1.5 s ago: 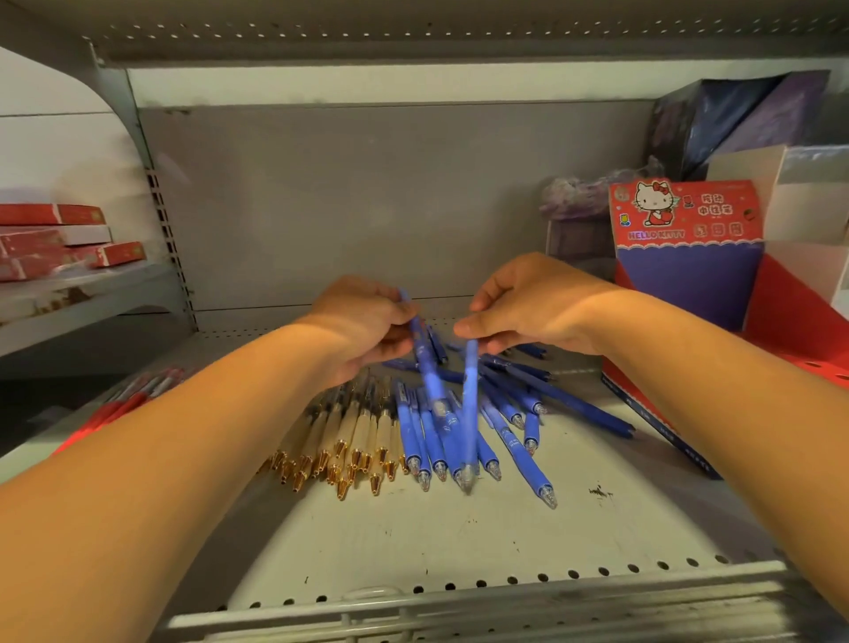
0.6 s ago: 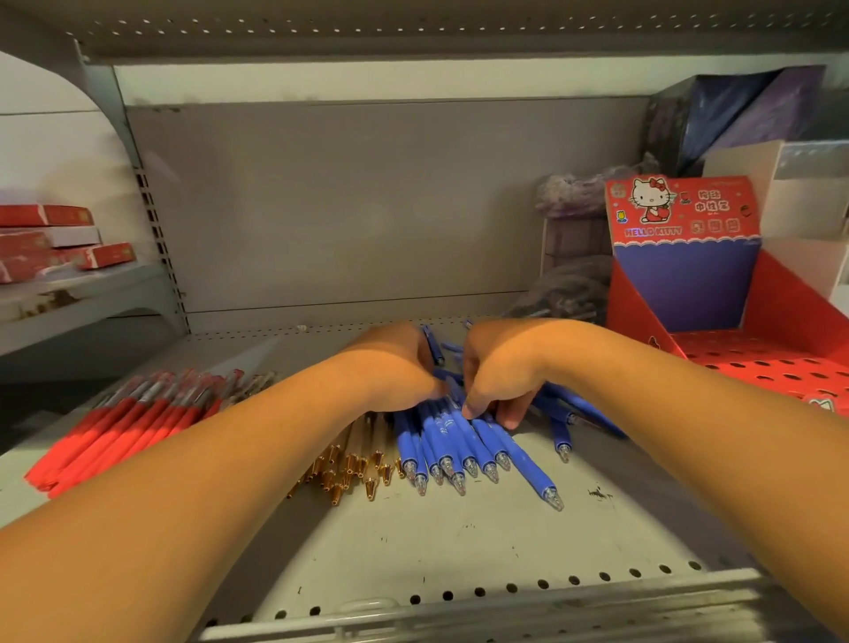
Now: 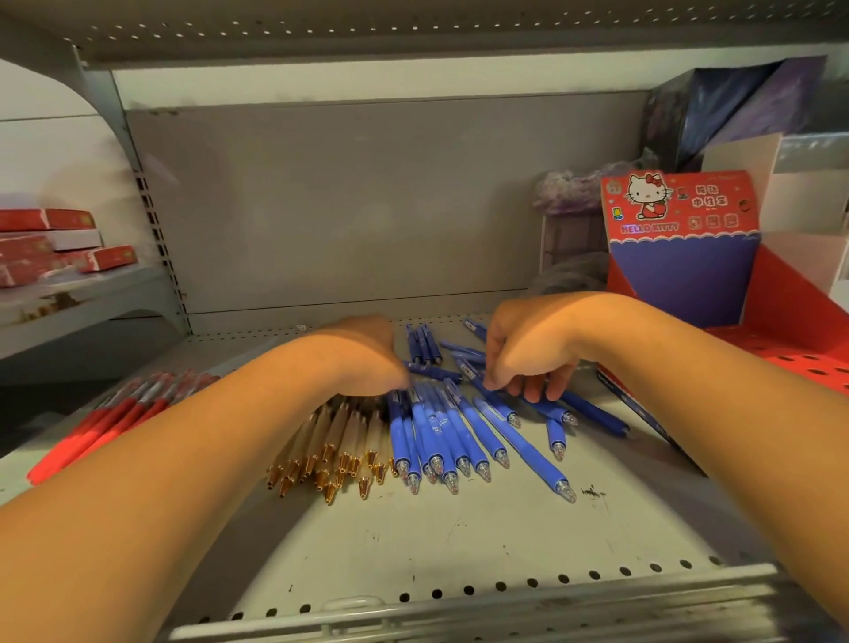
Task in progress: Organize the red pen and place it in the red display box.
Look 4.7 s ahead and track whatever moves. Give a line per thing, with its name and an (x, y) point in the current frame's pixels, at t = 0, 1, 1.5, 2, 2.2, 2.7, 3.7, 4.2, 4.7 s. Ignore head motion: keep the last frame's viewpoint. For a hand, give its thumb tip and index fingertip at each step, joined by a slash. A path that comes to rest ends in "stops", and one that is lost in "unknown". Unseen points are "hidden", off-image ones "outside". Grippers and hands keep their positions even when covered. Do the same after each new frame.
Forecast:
blue pen: (525, 449) (525, 449) (525, 449) (525, 449) (486, 444) (491, 445) hidden hidden hidden
blue pen: (494, 396) (517, 413) (506, 408) (518, 403) (516, 438) (534, 445) hidden hidden hidden
handful of blue pens: (423, 345) (423, 345) (423, 345) (423, 345) (423, 345) (423, 345) (415, 342) (424, 313) (451, 335)
left hand: (409, 380)/(390, 386) (436, 376)/(407, 379) (474, 398)/(447, 401) (487, 410)/(464, 375) (451, 386)/(453, 365) (472, 397)/(458, 400) (418, 385)/(395, 392) (412, 381)/(395, 386) (407, 370)/(397, 373)
right hand: (487, 384)/(499, 384) (499, 414)/(500, 393) (483, 391)/(496, 392) (490, 387)/(498, 384) (480, 406)/(488, 403) (482, 412)/(513, 404) (405, 350)/(416, 349) (395, 309)/(403, 318) (431, 361)/(443, 351)

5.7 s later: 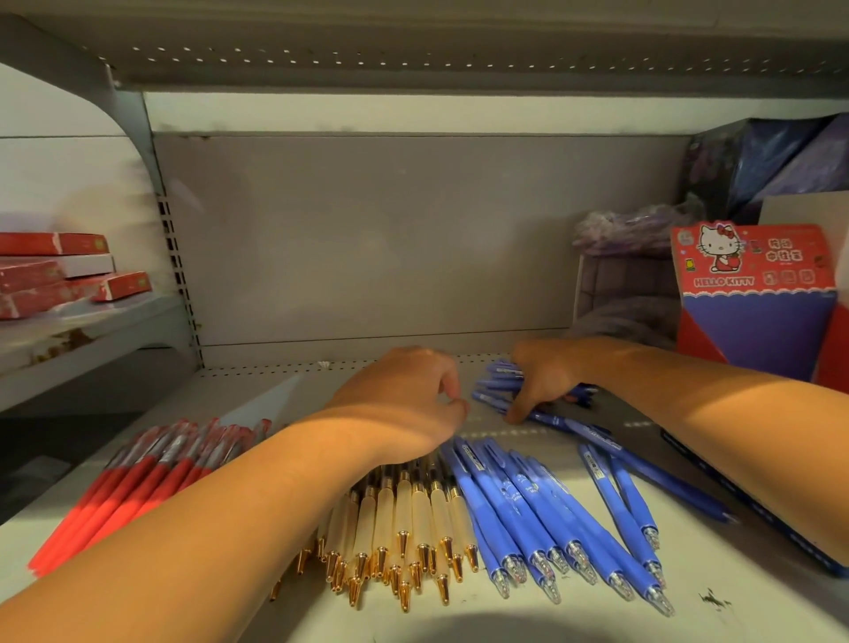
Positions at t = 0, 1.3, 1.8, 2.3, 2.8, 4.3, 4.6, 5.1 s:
handful of blue pens: (533, 387) (536, 379) (586, 457) hidden hidden hidden hidden hidden
pile of blue pens: (528, 510) (528, 510) (528, 510) (548, 505) (537, 512) (546, 519) (545, 521) (554, 516)
left hand: (472, 398)/(465, 390) (474, 395)/(464, 394) (497, 390)/(486, 363) (576, 406)/(547, 416) (530, 405)/(511, 440) (566, 404)/(520, 443) (577, 426)/(539, 421) (563, 442)/(562, 445)
right hand: (506, 419)/(535, 399) (506, 389)/(521, 384) (515, 456)/(524, 464) (576, 479)/(573, 463) outside/(516, 468) (651, 627)/(561, 479) (614, 626)/(578, 506) (609, 465)/(641, 482)

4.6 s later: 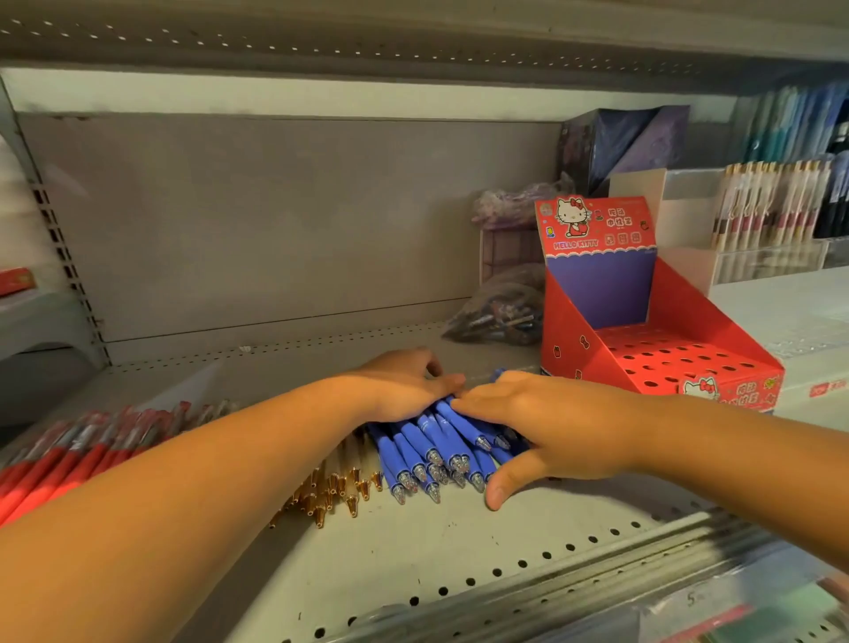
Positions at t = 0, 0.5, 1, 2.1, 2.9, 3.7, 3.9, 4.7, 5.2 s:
bunch of red pens: (56, 461) (56, 461) (56, 461) (56, 461) (56, 461) (56, 461) (56, 461) (56, 461) (37, 503)
pile of blue pens: (438, 444) (448, 442) (448, 445) (448, 447) (446, 443) (437, 419) stops
left hand: (468, 370)/(442, 373) (458, 385)/(460, 390) (476, 372)/(465, 358) (489, 391)/(455, 365) (458, 374)/(458, 392) (386, 351)/(388, 361) (290, 374)/(297, 382) (70, 451)/(61, 469) (87, 445)/(74, 451)
right hand: (483, 506)/(465, 430) (493, 398)/(517, 407) (460, 387)/(464, 394) (480, 407)/(466, 397) (487, 511)/(447, 419) (458, 384)/(461, 388) (425, 374)/(450, 376) (97, 440)/(132, 444) (112, 445)/(140, 427)

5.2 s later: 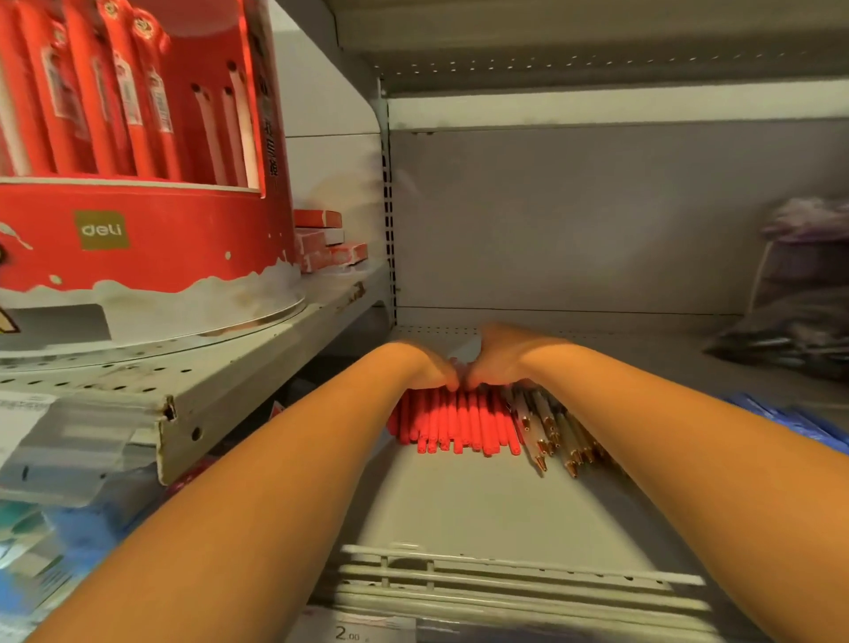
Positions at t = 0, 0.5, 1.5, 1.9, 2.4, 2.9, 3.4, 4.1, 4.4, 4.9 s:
bunch of red pens: (422, 414) (418, 411) (411, 404) (423, 361) (528, 308) outside outside outside outside outside
red pen: hidden hidden (490, 361) (504, 338) (604, 323) outside outside outside outside outside
left hand: (450, 381)/(440, 383) (450, 402)/(438, 403) (432, 410)/(422, 401) (450, 364)/(440, 349) (573, 314)/(566, 302) outside outside outside outside outside
right hand: (461, 385)/(474, 376) (461, 376)/(474, 379) (473, 327)/(481, 331) (491, 299)/(494, 310) (606, 287)/(602, 279) outside outside outside outside outside

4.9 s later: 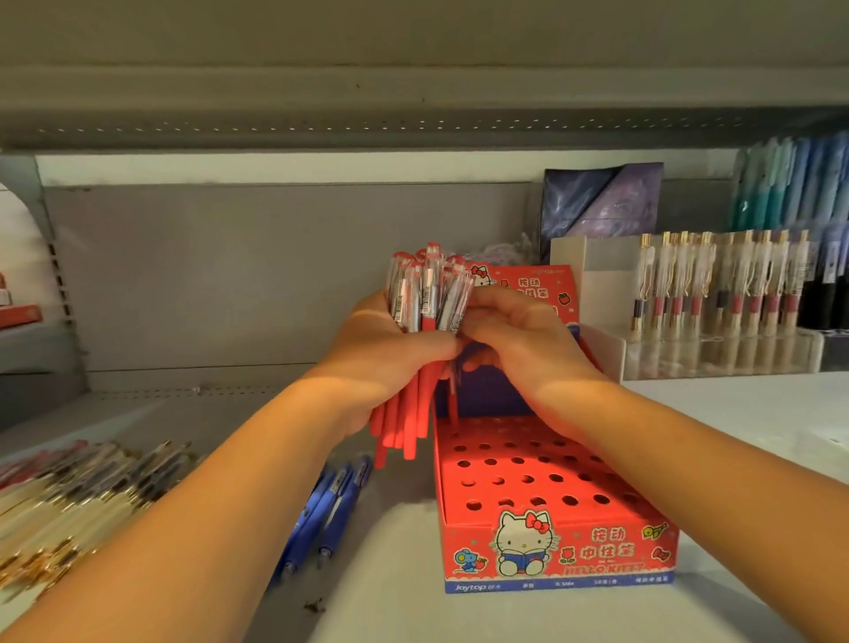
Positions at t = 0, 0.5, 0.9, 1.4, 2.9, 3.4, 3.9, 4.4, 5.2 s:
bunch of red pens: (417, 349) (415, 355) (403, 351) (414, 354) (410, 360) (425, 367) (433, 373) (415, 361) (417, 363)
red pen: hidden (454, 344) (485, 341) (483, 370) (474, 397) stops
red pen: hidden hidden hidden hidden (503, 369) (496, 395) stops
red pen: hidden hidden hidden hidden hidden (465, 341) (473, 352) (518, 365) (519, 377)
left hand: (456, 348)/(459, 322) (458, 354)/(460, 323) (444, 345)/(435, 325) (463, 345)/(448, 323) (447, 353)/(437, 334) (467, 366)/(463, 349) (501, 357)/(483, 339) (473, 336)/(449, 325) (479, 343)/(455, 335)
right hand: (459, 322)/(443, 305) (466, 325)/(461, 314) (509, 298)/(521, 270) (481, 327)/(488, 297) (507, 331)/(499, 313) (466, 321)/(478, 300) (473, 325)/(483, 325) (514, 314)/(510, 294) (522, 335)/(508, 319)

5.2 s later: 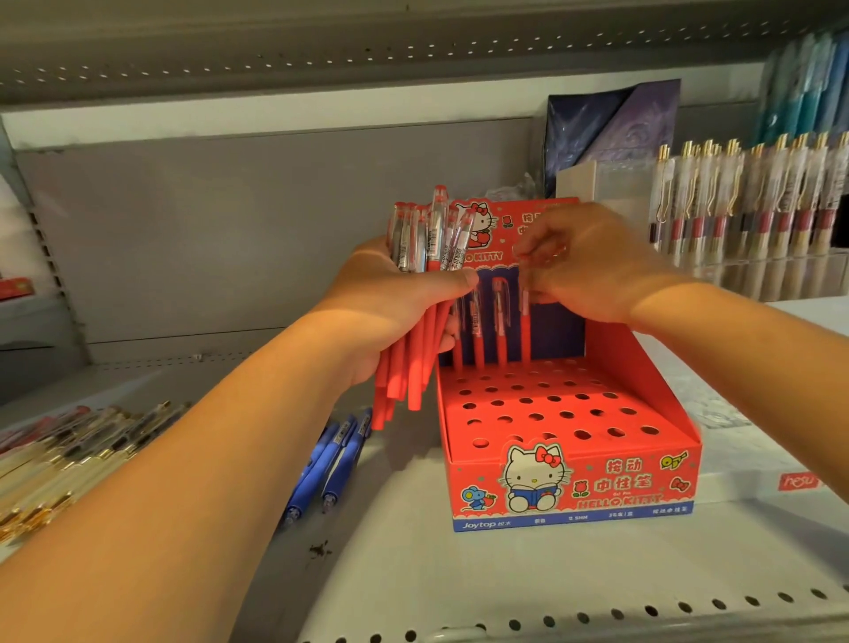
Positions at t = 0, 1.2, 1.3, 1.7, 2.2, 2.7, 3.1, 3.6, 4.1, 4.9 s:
bunch of red pens: (415, 302) (410, 299) (413, 300) (421, 299) (428, 301) (436, 305) (424, 301) (427, 300) (425, 299) (432, 303)
red pen: hidden (531, 290) (536, 291) (545, 295) (548, 318) (547, 327) stops
red pen: hidden hidden hidden hidden hidden (478, 268) (546, 249) (558, 293) (573, 315) (569, 343)
left hand: (482, 278)/(455, 270) (458, 266)/(443, 268) (460, 267)/(444, 265) (467, 275)/(453, 271) (482, 277)/(468, 277) (501, 274)/(486, 290) (476, 263)/(474, 293) (478, 261)/(475, 290) (478, 259)/(473, 288) (483, 274)/(483, 294)
right hand: (528, 273)/(512, 255) (524, 222)/(524, 197) (528, 232)/(522, 209) (531, 242)/(531, 224) (553, 269)/(551, 266) (482, 243)/(487, 244) (559, 176)/(565, 168) (543, 247)/(546, 214) (592, 258)/(582, 246) (483, 240)/(488, 241)

